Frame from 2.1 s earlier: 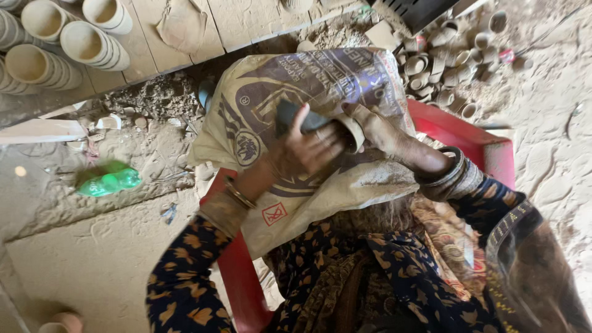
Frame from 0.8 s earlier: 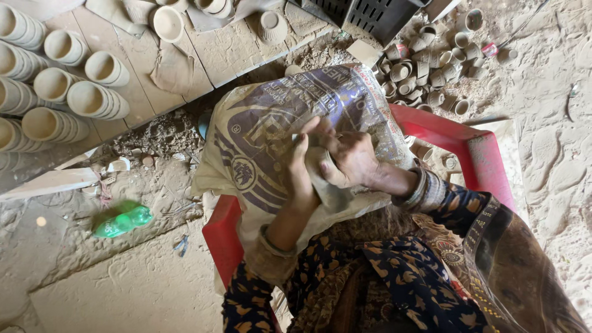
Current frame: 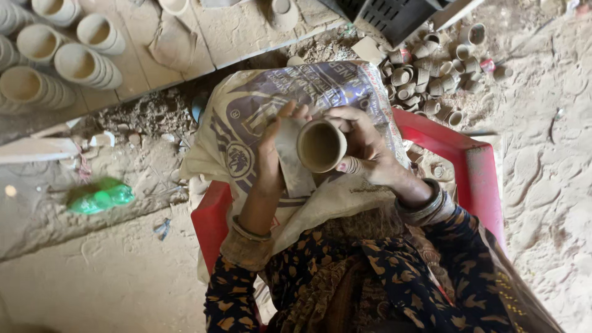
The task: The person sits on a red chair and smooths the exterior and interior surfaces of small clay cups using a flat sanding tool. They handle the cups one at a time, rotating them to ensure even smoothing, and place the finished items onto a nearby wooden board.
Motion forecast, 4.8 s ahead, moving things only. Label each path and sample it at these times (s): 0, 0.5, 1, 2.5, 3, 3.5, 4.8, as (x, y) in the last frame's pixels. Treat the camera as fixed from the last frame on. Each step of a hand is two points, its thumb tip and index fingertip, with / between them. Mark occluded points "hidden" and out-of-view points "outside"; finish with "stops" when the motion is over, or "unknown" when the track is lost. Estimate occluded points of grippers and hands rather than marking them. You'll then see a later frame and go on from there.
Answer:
small ribbed clay cup: (322, 146) (329, 156) (329, 147) (355, 150) (365, 148) (359, 152) (357, 147)
gray sandpaper sheet: (294, 162) (298, 178) (301, 182) (345, 188) (295, 176) (308, 177) (326, 189)
left hand: (284, 126)/(299, 108) (275, 138)/(307, 114) (277, 145)/(302, 127) (355, 174)/(358, 166) (291, 167)/(295, 154) (341, 184)/(344, 174) (334, 186)/(346, 176)
right hand: (340, 169)/(335, 116) (336, 173)/(346, 132) (334, 169)/(348, 126) (368, 134)/(347, 136) (391, 117)/(358, 125) (352, 161)/(356, 130) (369, 131)/(347, 132)

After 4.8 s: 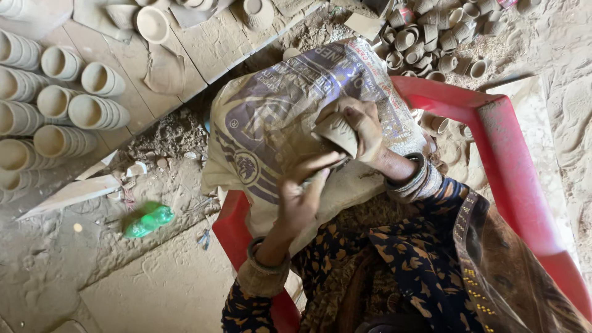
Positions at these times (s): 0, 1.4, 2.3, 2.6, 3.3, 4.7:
small ribbed clay cup: (337, 133) (330, 114) (343, 123) (351, 130) (340, 132) (348, 135)
gray sandpaper sheet: (316, 180) (312, 165) (270, 161) (285, 169) (327, 171) (305, 168)
left hand: (325, 175)/(333, 164) (307, 167)/(310, 156) (232, 150)/(241, 121) (255, 156)/(264, 131) (345, 168)/(347, 149) (335, 168)/(338, 157)
right hand: (345, 114)/(325, 120) (334, 94)/(324, 96) (369, 95)/(339, 93) (373, 94)/(331, 112) (348, 112)/(328, 125) (368, 105)/(333, 115)

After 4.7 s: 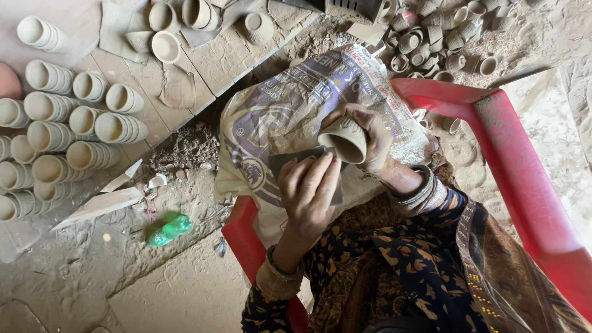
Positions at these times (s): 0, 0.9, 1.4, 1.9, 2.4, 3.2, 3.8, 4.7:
small ribbed clay cup: (344, 140) (342, 145) (346, 142) (342, 149) (339, 137) (332, 135) (338, 136) (323, 146)
gray sandpaper sheet: (303, 174) (332, 180) (311, 176) (334, 178) (303, 152) (327, 165) (283, 182) (274, 186)
left hand: (333, 173)/(335, 161) (339, 169)/(348, 151) (313, 174)/(308, 160) (335, 171)/(345, 153) (328, 160)/(334, 147) (331, 162)/(335, 150) (271, 177)/(274, 163) (283, 190)/(255, 173)
right hand: (361, 109)/(328, 121) (354, 124)/(333, 132) (339, 130)/(351, 110) (339, 135)/(336, 130) (335, 131)/(337, 116) (327, 137)/(322, 129) (348, 101)/(329, 112) (339, 123)/(312, 130)

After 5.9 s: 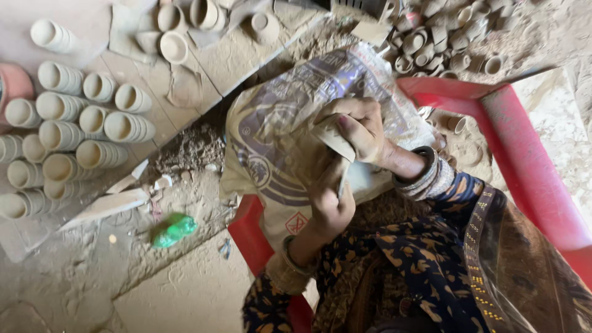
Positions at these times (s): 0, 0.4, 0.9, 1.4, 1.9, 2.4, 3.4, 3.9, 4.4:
small ribbed clay cup: (334, 137) (324, 129) (321, 123) (346, 123) (347, 130) (340, 124) (351, 115) (303, 131) (309, 132)
gray sandpaper sheet: (340, 178) (329, 161) (320, 152) (277, 179) (290, 173) (351, 166) (279, 177) (297, 176) (298, 171)
left hand: (340, 165)/(338, 147) (331, 158)/(331, 145) (331, 139)/(330, 130) (273, 177)/(268, 153) (326, 172)/(326, 162) (353, 161)/(351, 140) (265, 172)/(267, 158) (280, 171)/(280, 155) (273, 166)/(282, 150)
right hand: (340, 116)/(323, 119) (316, 121)/(319, 117) (324, 99)/(312, 111) (351, 88)/(319, 116) (352, 95)/(322, 125) (345, 112)/(335, 114) (360, 84)/(327, 114) (313, 124)/(295, 110) (327, 118)/(314, 119)

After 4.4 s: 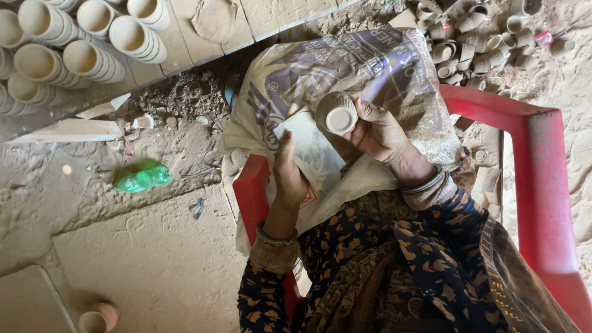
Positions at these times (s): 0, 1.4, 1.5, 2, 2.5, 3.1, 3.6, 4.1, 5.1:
small ribbed clay cup: (338, 114) (338, 121) (337, 125) (327, 141) (337, 122) (338, 127) (346, 121) (349, 128) (332, 152)
gray sandpaper sheet: (310, 151) (312, 146) (312, 145) (298, 137) (323, 140) (306, 146) (322, 153) (343, 137) (319, 126)
left hand: (287, 139)/(299, 125) (298, 144)/(293, 125) (300, 144)/(294, 125) (304, 131)/(288, 92) (323, 142)/(307, 108) (281, 142)/(292, 104) (301, 142)/(313, 110) (347, 145)/(333, 109) (312, 135)/(300, 109)
right hand: (362, 104)/(347, 101) (345, 143)/(339, 127) (347, 148)/(340, 132) (328, 160)/(322, 140) (335, 148)/(331, 136) (352, 144)/(344, 128) (350, 145)/(349, 127) (348, 146)/(345, 128) (343, 170)/(331, 153)

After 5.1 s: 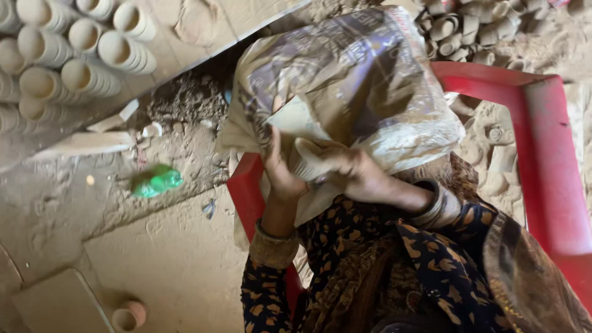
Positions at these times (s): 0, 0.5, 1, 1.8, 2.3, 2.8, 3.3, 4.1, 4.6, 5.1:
small ribbed clay cup: (312, 159) (334, 129) (329, 141) (323, 156) (321, 148) (327, 128) (336, 126) (334, 158) (345, 144) (334, 149)
gray sandpaper sheet: (298, 134) (294, 148) (306, 158) (294, 153) (293, 144) (287, 141) (293, 148) (320, 152) (311, 160) (316, 167)
left hand: (291, 144)/(277, 120) (263, 142)/(271, 107) (292, 157)/(295, 113) (301, 150)/(287, 110) (292, 153)/(290, 123) (256, 139)/(272, 119) (264, 148)/(275, 121) (327, 140)/(327, 116) (272, 135)/(296, 123) (307, 157)/(314, 119)
right hand: (325, 176)/(311, 161) (358, 122)/(338, 114) (339, 161)/(332, 146) (330, 171)/(319, 172) (320, 171)/(315, 166) (346, 143)/(332, 124) (360, 117)/(337, 110) (336, 169)/(329, 161) (355, 159)/(353, 146) (344, 166)/(335, 152)

